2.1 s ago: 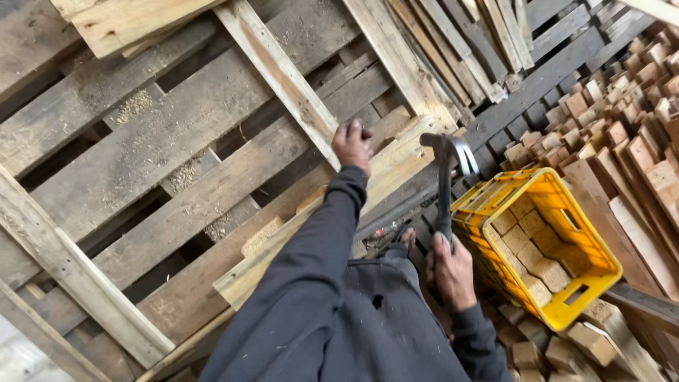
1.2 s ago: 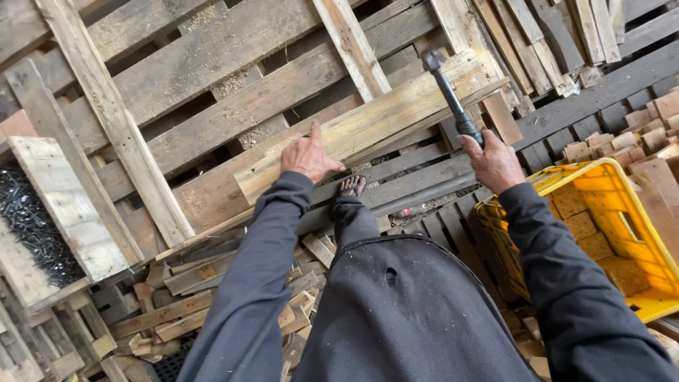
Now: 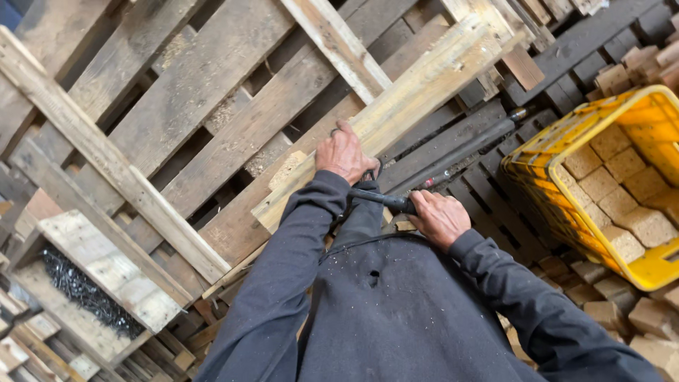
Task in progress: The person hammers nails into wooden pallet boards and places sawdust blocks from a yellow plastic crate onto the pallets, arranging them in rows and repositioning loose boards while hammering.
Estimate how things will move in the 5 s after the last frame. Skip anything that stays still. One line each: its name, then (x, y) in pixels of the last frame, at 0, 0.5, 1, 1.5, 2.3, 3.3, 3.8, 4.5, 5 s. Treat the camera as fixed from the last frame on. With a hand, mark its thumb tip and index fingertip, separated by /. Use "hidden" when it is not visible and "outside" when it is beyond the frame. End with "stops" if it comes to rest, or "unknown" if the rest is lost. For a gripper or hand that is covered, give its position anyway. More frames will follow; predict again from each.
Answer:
claw hammer with black grip: (377, 198) (390, 212) (434, 197) (427, 209) (411, 198) (423, 184) (393, 191) (407, 196) (419, 187)
pale wooden board: (380, 122) (393, 129) (380, 128) (384, 139) (374, 132) stops
small bunch of nails: hidden hidden hidden hidden (345, 207) (363, 222) (350, 137) (356, 146) (326, 127)
left hand: (372, 162)/(336, 123) (381, 174)/(339, 147) (359, 109)/(356, 110) (368, 117)/(367, 118) (335, 184)/(339, 176) (347, 201)/(362, 203) (361, 138)/(361, 131) (367, 147)/(367, 138) (323, 123)/(331, 121)
right hand: (409, 220)/(416, 201) (423, 236)/(429, 220) (423, 241)/(426, 243) (414, 250)/(417, 247) (430, 237)/(439, 232) (437, 227)/(440, 229) (388, 243)/(395, 243) (396, 236)/(396, 234) (384, 231)/(394, 227)

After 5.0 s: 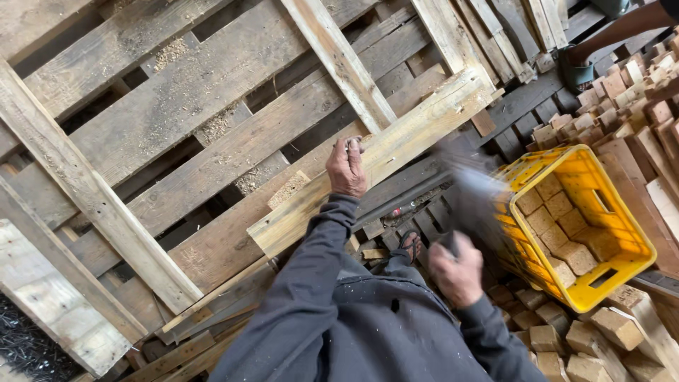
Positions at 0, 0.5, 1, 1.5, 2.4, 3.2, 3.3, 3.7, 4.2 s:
claw hammer with black grip: (462, 204) (515, 221) (527, 233) (483, 207) (420, 200) (529, 160) (613, 225) (565, 179) (551, 154)
small bunch of nails: (354, 145) (348, 146) (349, 140) (352, 144) (362, 163) (309, 138) (305, 138) hidden hidden
left hand: (354, 141)/(358, 140) (351, 141)/(353, 140) (352, 135)/(354, 136) (359, 136)/(355, 147) (372, 161)/(369, 153) (309, 124)/(309, 128) (309, 129)/(311, 133) (306, 126)/(307, 127) (306, 124)/(308, 123)
right hand: (430, 243)/(432, 241) (448, 228)/(441, 234) (456, 234)/(448, 234) (440, 229)/(438, 228) (415, 243)/(414, 249) (508, 226)/(470, 208) (590, 258)/(513, 205) (521, 217)/(492, 218) (510, 182)/(489, 186)

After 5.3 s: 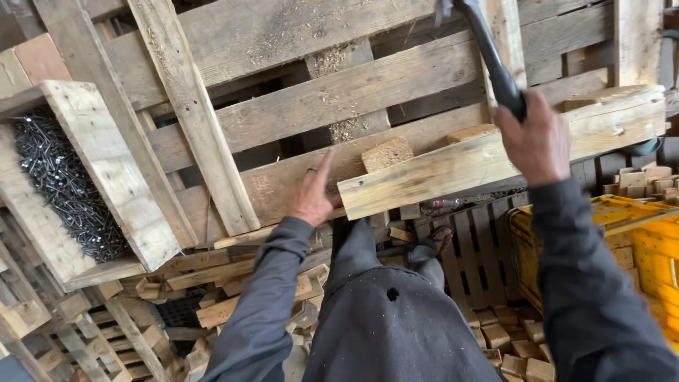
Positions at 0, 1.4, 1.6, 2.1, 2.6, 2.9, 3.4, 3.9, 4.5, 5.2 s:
claw hammer with black grip: (490, 58) (470, 92) (470, 92) (470, 92) (470, 92) (470, 92) (454, 66) (461, 42) (448, 248) (436, 245)
pale wooden board: (499, 154) (499, 154) (482, 155) (472, 157) (475, 159) (480, 154) (498, 155) stops
small bunch of nails: hidden hidden hidden hidden hidden hidden (340, 223) (346, 196) (359, 226) (367, 190)
tan pressed-wood spacer block: (387, 155) (387, 155) (361, 156) (359, 157) (358, 162) (359, 160) (359, 171) stops
left hand: (324, 197)/(332, 149) (344, 211)/(325, 182) (356, 216)/(325, 185) (351, 208)/(338, 195) (352, 210)/(336, 197) (350, 209)/(327, 197) (324, 209)/(332, 206) (341, 187)/(344, 180) (349, 211)/(352, 211) (378, 190)/(377, 188)
right hand: (497, 111)/(518, 103) (401, 235)/(407, 205) (377, 224)/(387, 185) (359, 219)/(357, 180) (364, 217)/(359, 174) (367, 215)/(370, 176) (470, 128)/(486, 103) (485, 94)/(509, 85) (439, 301)/(441, 298) (432, 280)/(433, 286)

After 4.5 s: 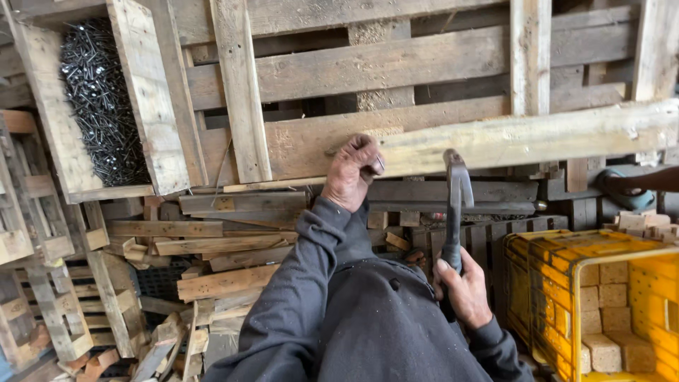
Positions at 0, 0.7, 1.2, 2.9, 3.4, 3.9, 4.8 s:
claw hammer with black grip: (454, 218) (441, 218) (452, 208) (434, 190) (432, 188) (440, 186) (428, 205)
small bunch of nails: (376, 166) (386, 144) (389, 150) hidden hidden hidden (367, 160)
left hand: (369, 147)/(371, 150) (396, 145)/(395, 144) (401, 142)/(398, 136) (329, 105)/(333, 114) (324, 104)/(325, 112) (323, 138)/(331, 136) (383, 154)/(381, 145)
right hand: (438, 262)/(440, 262) (434, 245)/(433, 254) (439, 245)/(432, 245) (438, 204)/(437, 221) (436, 215)/(437, 227) (437, 218)/(439, 229) (420, 245)/(420, 248)

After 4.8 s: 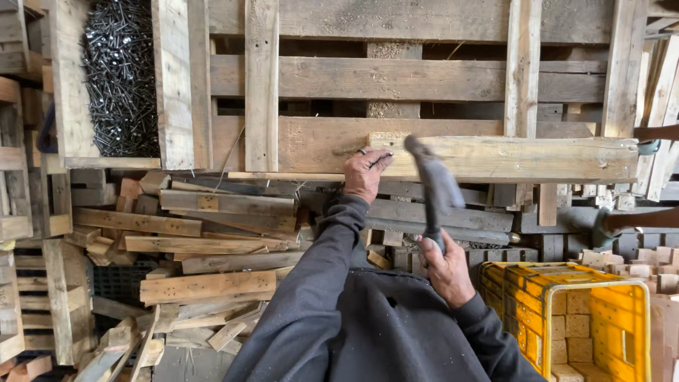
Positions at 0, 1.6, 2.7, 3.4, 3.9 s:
claw hammer with black grip: (433, 204) (415, 207) (252, 29) (270, 52) hidden
pale wooden board: (504, 158) (492, 152) (434, 113) (508, 163) (491, 216)
tan pressed-wood spacer block: (388, 139) (382, 133) (359, 108) hidden hidden
left hand: (395, 155)/(394, 146) (380, 182)/(367, 118) (180, 40)/(151, 23) (439, 165)/(413, 153) (432, 214)/(417, 205)
right hand: (424, 240)/(421, 245) (427, 226)/(430, 234) (260, 82)/(272, 64) (470, 228)/(459, 225) (403, 239)/(387, 229)

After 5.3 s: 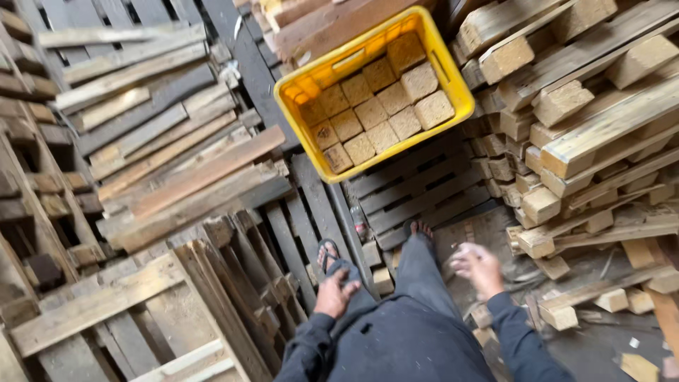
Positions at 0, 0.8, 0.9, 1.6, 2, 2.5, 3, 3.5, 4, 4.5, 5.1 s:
sawdust block: (405, 51) (405, 51) (405, 51) (375, 72) (386, 69) (383, 65) (285, 142) outside outside outside outside
sawdust block: (420, 81) (420, 81) (420, 81) (407, 81) (408, 85) (405, 80) (302, 107) (127, 366) outside outside outside
sawdust block: (434, 109) (434, 109) (427, 105) (419, 110) (423, 120) (423, 113) (336, 78) (120, 305) (146, 372) (133, 372) outside
left hand: (361, 282)/(350, 267) (411, 64)/(377, 32) (416, 53)/(391, 47) (382, 60)/(364, 70) (388, 59)/(376, 53) (387, 65)/(373, 51) (302, 152)/(277, 162) outside outside outside outside
right hand: (459, 241)/(454, 235) (403, 100)/(436, 64) (402, 102)/(444, 65) (401, 104)/(424, 69) (418, 80)/(443, 102) (422, 73)/(413, 84) (330, 70)/(329, 61) (107, 310)/(105, 294) outside/(117, 359) (150, 367)/outside outside

